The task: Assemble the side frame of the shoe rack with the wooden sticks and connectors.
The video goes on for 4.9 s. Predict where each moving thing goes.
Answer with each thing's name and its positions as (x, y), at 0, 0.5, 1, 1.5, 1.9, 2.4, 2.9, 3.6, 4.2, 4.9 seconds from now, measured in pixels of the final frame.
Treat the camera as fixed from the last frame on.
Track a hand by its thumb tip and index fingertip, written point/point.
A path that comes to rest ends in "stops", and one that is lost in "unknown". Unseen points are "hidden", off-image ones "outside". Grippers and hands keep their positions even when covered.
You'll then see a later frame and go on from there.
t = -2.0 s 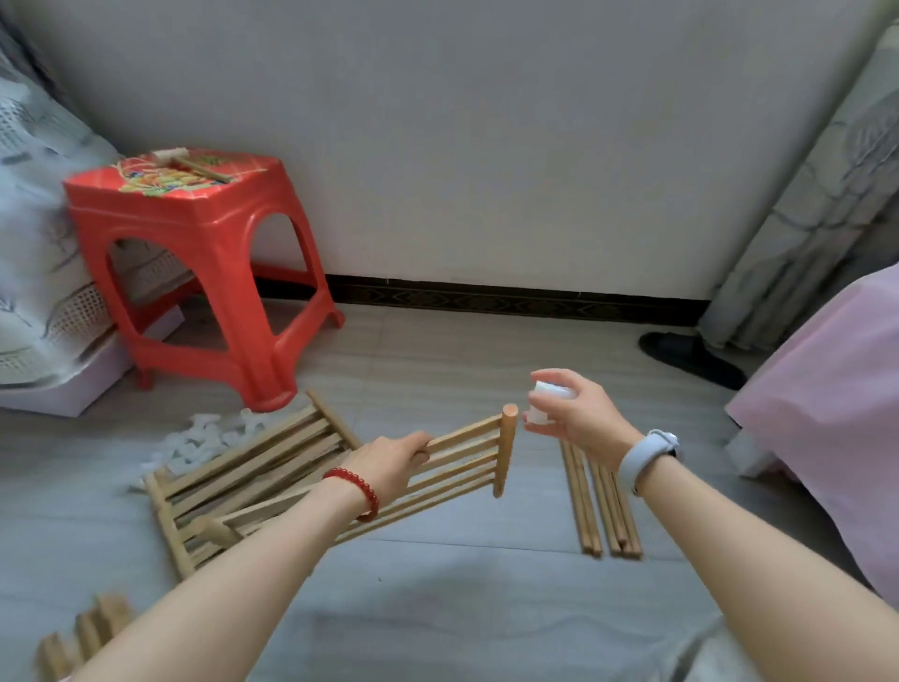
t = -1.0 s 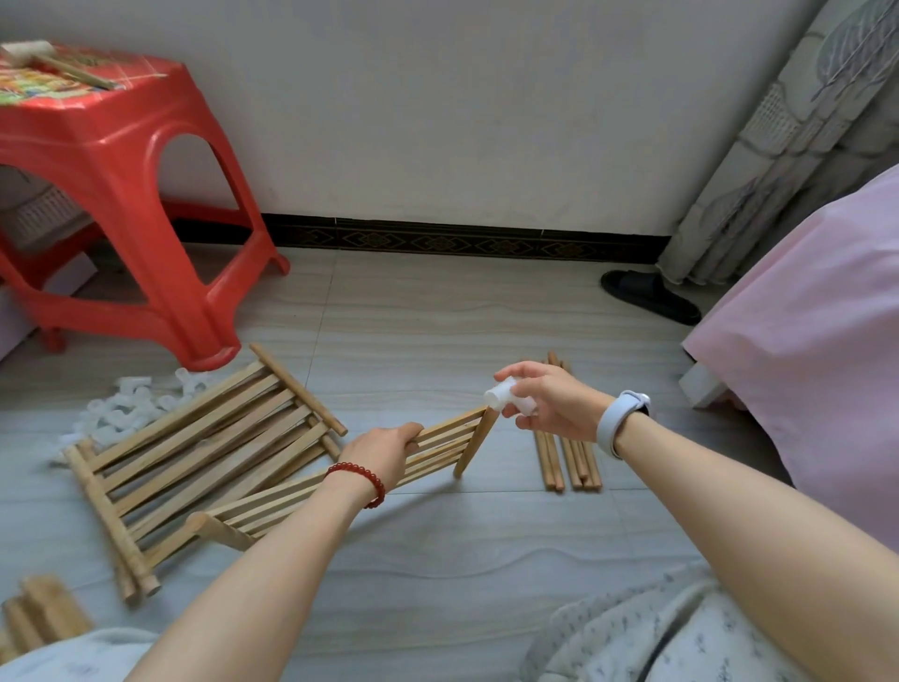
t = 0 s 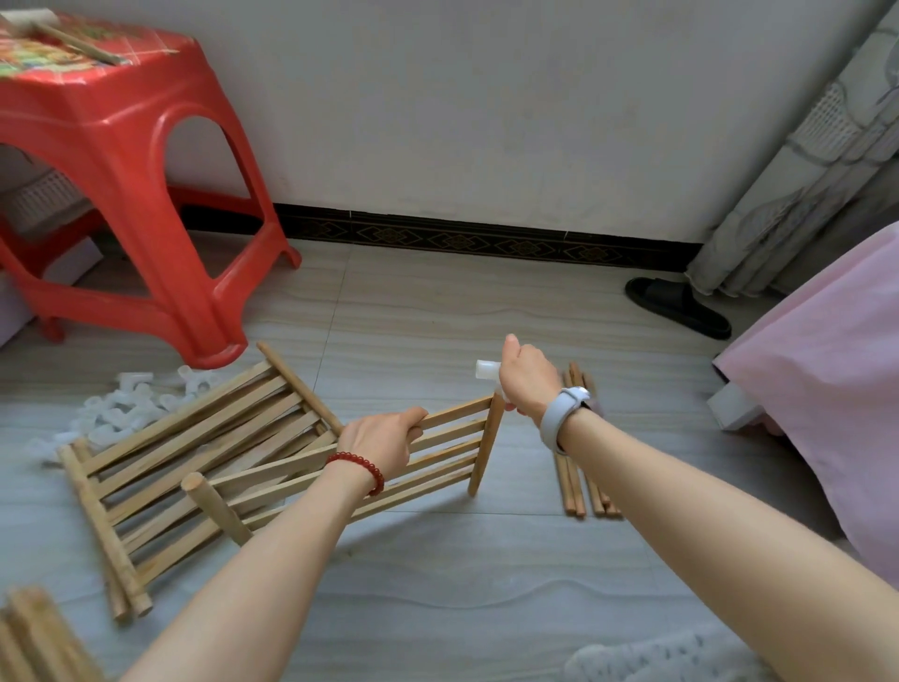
slatted wooden shelf panel: (368, 475) (358, 469) (361, 452) (419, 450) (451, 466) (463, 481) stops
white plastic connector: (492, 373) (496, 384) (484, 365) (478, 352) (500, 373) (502, 382) (497, 385) (487, 399) stops
left hand: (414, 414)/(422, 413) (419, 412)/(419, 411) (411, 400)/(407, 385) (412, 404)/(429, 389) (443, 421)/(462, 403) (441, 450)/(450, 433) (440, 441)/(452, 415) (441, 447)/(452, 423) (200, 416)/(209, 408) (173, 396)/(183, 389)
right hand: (511, 332)/(503, 367) (500, 340)/(494, 371) (494, 324)/(485, 354) (487, 376)/(472, 352) (501, 402)/(497, 374) (510, 412)/(497, 378) (495, 410)/(487, 394) (508, 405)/(493, 381) (296, 409)/(285, 400) (223, 438)/(211, 411)

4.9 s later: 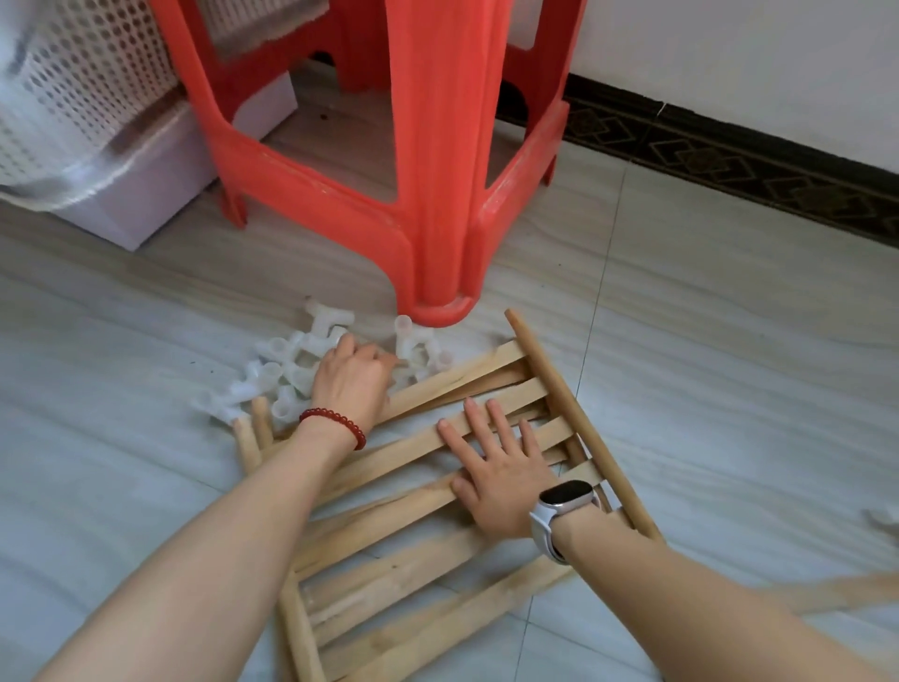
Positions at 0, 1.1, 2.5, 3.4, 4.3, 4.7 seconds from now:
slatted wooden shelf panel: (829, 619) (829, 619) outside outside outside outside
left hand: (383, 367)/(392, 353) outside outside/(599, 670) outside outside outside
right hand: (452, 471)/(438, 415) outside outside outside outside outside

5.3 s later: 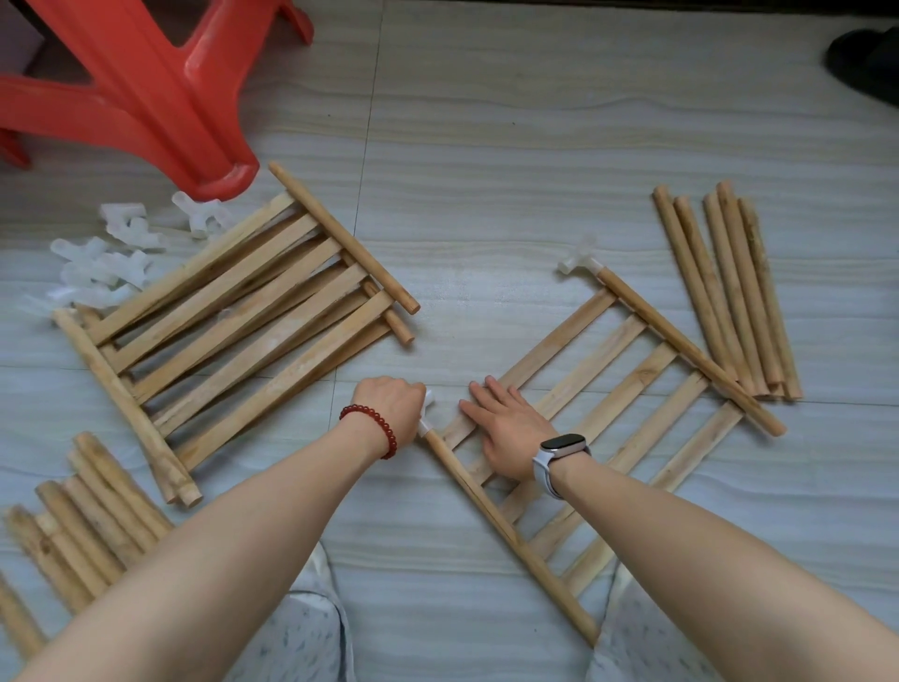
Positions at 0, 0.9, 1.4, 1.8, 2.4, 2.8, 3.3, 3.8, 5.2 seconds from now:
slatted wooden shelf panel: (593, 425) (593, 425) (593, 425) (593, 425) (593, 425) (555, 429) (542, 457) (539, 436) (539, 436)
white plastic connector: (580, 262) (580, 262) (580, 262) (580, 262) (580, 262) (580, 262) (501, 288) (478, 290) (478, 290)
white plastic connector: hidden hidden (130, 245) (417, 240) (854, 452) (801, 439) (760, 416) hidden hidden
left hand: (411, 399)/(408, 395) (83, 298)/(76, 268) (128, 245)/(125, 239) (413, 254)/(407, 210) (701, 394)/(721, 357) (676, 373)/(707, 353) (658, 363)/(661, 362) (627, 313)/(636, 287) (192, 227)/(182, 210)
right hand: (484, 425)/(460, 393) (297, 304)/(278, 279) (284, 265)/(281, 263) (426, 237)/(426, 243) (835, 451)/(827, 453) (782, 439)/(780, 433) (753, 413)/(749, 403) (698, 361)/(690, 338) (270, 231)/(273, 218)

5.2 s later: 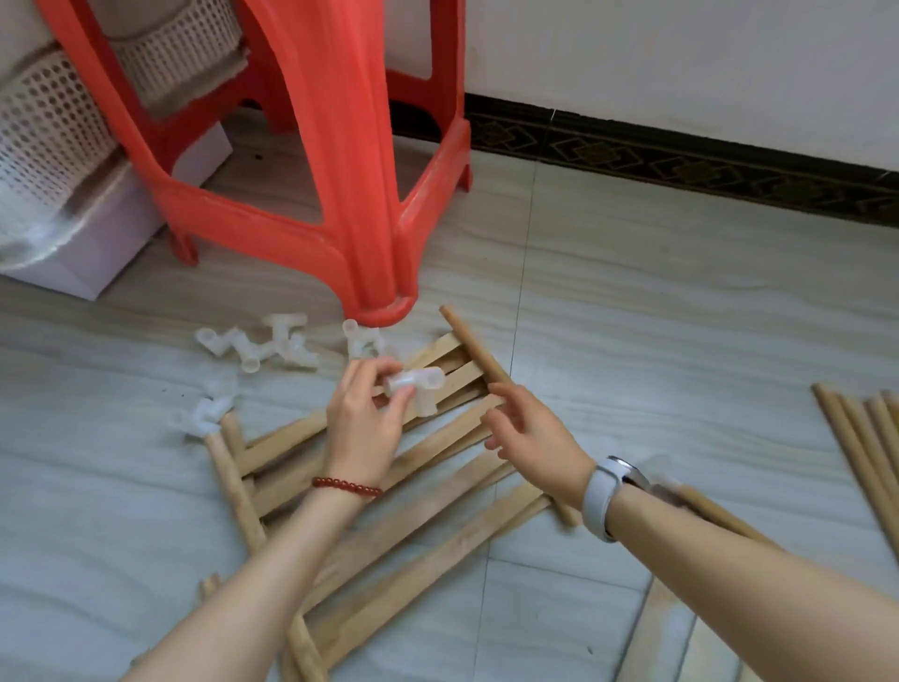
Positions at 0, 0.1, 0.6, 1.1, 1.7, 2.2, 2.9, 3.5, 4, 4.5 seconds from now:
slatted wooden shelf panel: (723, 626) (723, 626) (723, 626) (671, 667) (683, 547) (692, 539) (683, 555) (688, 566) (885, 543) (861, 553)
white plastic connector: (660, 475) (660, 475) (660, 475) (660, 475) (650, 411) (651, 409) (647, 420) (656, 426) (772, 459) (755, 473)
white plastic connector: (590, 615) (590, 615) (590, 615) (590, 615) (583, 656) (606, 671) outside outside outside outside
white plastic connector: (419, 385) (496, 426) outside outside outside outside outside outside outside outside
left hand: (405, 386)/(405, 371) (489, 426)/(483, 403) outside outside outside outside outside outside outside outside
right hand: (489, 405)/(481, 384) (523, 409)/(515, 383) outside outside outside outside outside outside outside outside

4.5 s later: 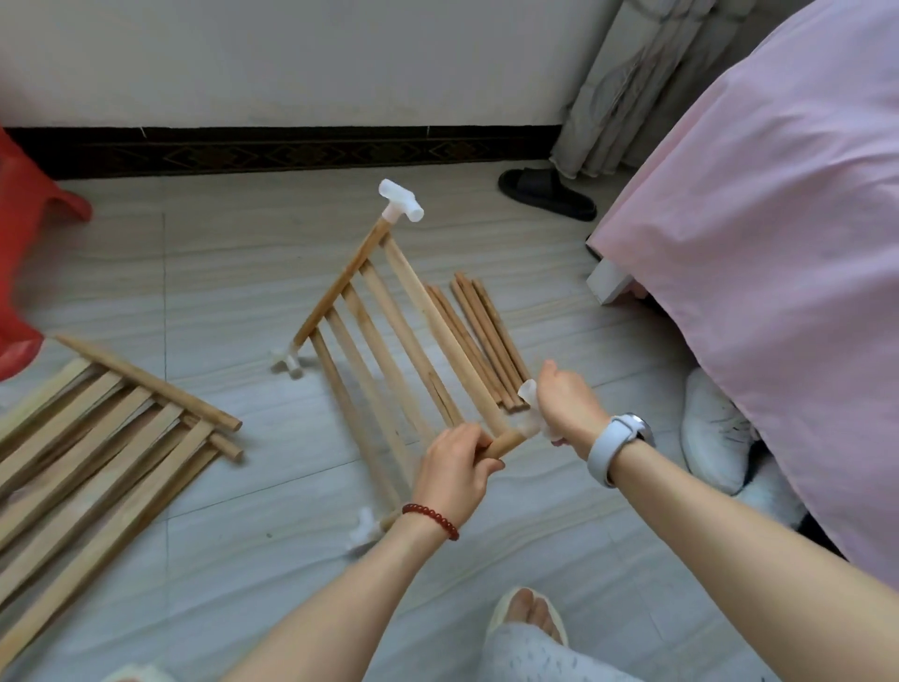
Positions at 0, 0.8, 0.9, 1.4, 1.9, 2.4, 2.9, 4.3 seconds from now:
slatted wooden shelf panel: (393, 377) (380, 416) (379, 428) (365, 432) (361, 444) (368, 409) (344, 392) (326, 508)
white plastic connector: (288, 359) (279, 349) (281, 347) (275, 344) (275, 344) (216, 321) (54, 411) (228, 588)
white plastic connector: (364, 529) (256, 528) (246, 524) (243, 527) (257, 515) (271, 504) (349, 479) (457, 517)
white plastic connector: (400, 201) (460, 307) (462, 334) (456, 353) (456, 353) (450, 302) (303, 215) (105, 459)
white plastic connector: (531, 405) (511, 478) (505, 501) (465, 546) (465, 546) (484, 488) (581, 402) (572, 399)
round wooden stick: (465, 345) (465, 345) (465, 345) (465, 345) (457, 332) (470, 325) (434, 220) (425, 379)
left hand: (502, 451)/(490, 448) (457, 486)/(452, 480) (452, 501)/(447, 493) (430, 511)/(417, 510) (420, 361)/(415, 340) (398, 305)/(413, 292) (233, 278)/(258, 230) (120, 419)/(147, 411)
right hand: (550, 362)/(533, 399) (529, 457)/(523, 469) (518, 483)/(507, 493) (502, 373)/(496, 373) (472, 362)/(481, 349) (484, 357)/(488, 350) (428, 240)/(427, 240) (328, 398)/(310, 371)

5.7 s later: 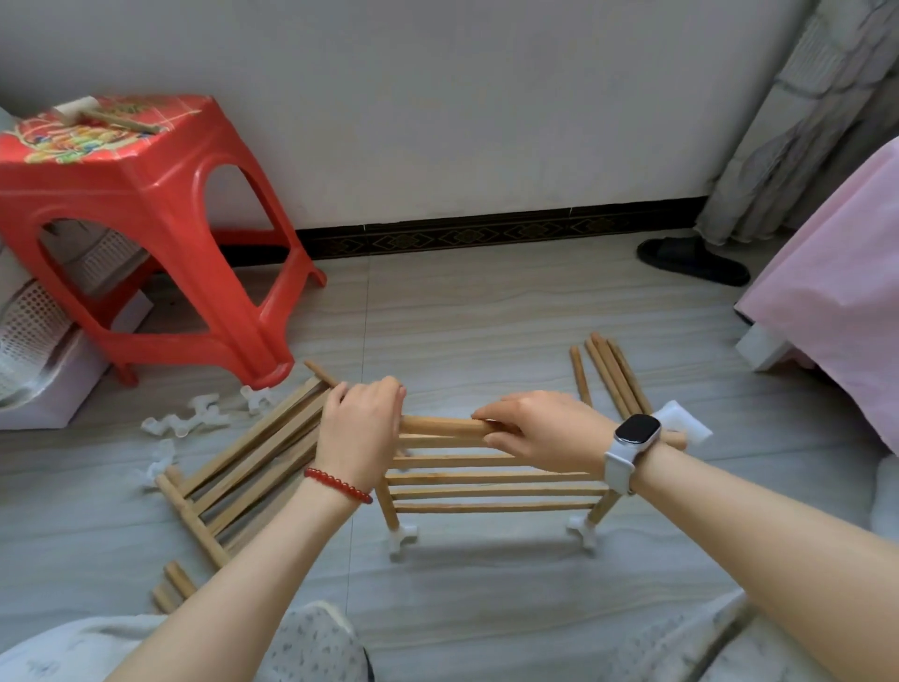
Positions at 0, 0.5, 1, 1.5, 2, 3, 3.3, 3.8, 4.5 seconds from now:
slatted wooden shelf panel: (499, 475) (534, 478) (533, 477) (524, 491) (509, 498) (522, 478) (512, 473) (546, 450) (518, 464)
white plastic connector: (402, 537) (428, 541) (425, 519) (430, 525) hidden hidden hidden (541, 551) (552, 568)
white plastic connector: (582, 530) (617, 534) (611, 548) (607, 571) (604, 578) (603, 524) (606, 515) (715, 453) hidden
white plastic connector: hidden (365, 432) (370, 399) (371, 390) (366, 400) (342, 436) (328, 449) (370, 483) hidden
white plastic connector: (683, 422) (678, 436) (675, 447) (670, 467) (665, 484) (686, 454) (666, 428) (652, 335) (508, 361)
round wooden stick: (534, 432) (525, 434) (530, 430) (526, 445) (525, 456) (500, 439) (489, 432) (491, 401) hidden
left hand: (396, 383)/(394, 408) (553, 432)/(524, 437) (545, 421)/(521, 426) (573, 466)/(544, 453) (609, 489)/(591, 458) (561, 429)/(567, 429) (548, 414)/(552, 418) (520, 381)/(538, 396) (505, 381)/(522, 358)
right hand: (482, 426)/(474, 419) (641, 386)/(658, 431) (654, 410)/(661, 443) (651, 415)/(661, 462) (654, 459)/(662, 470) (673, 402)/(672, 451) (669, 369)/(651, 419) (639, 267)/(599, 337) (517, 321)/(502, 322)

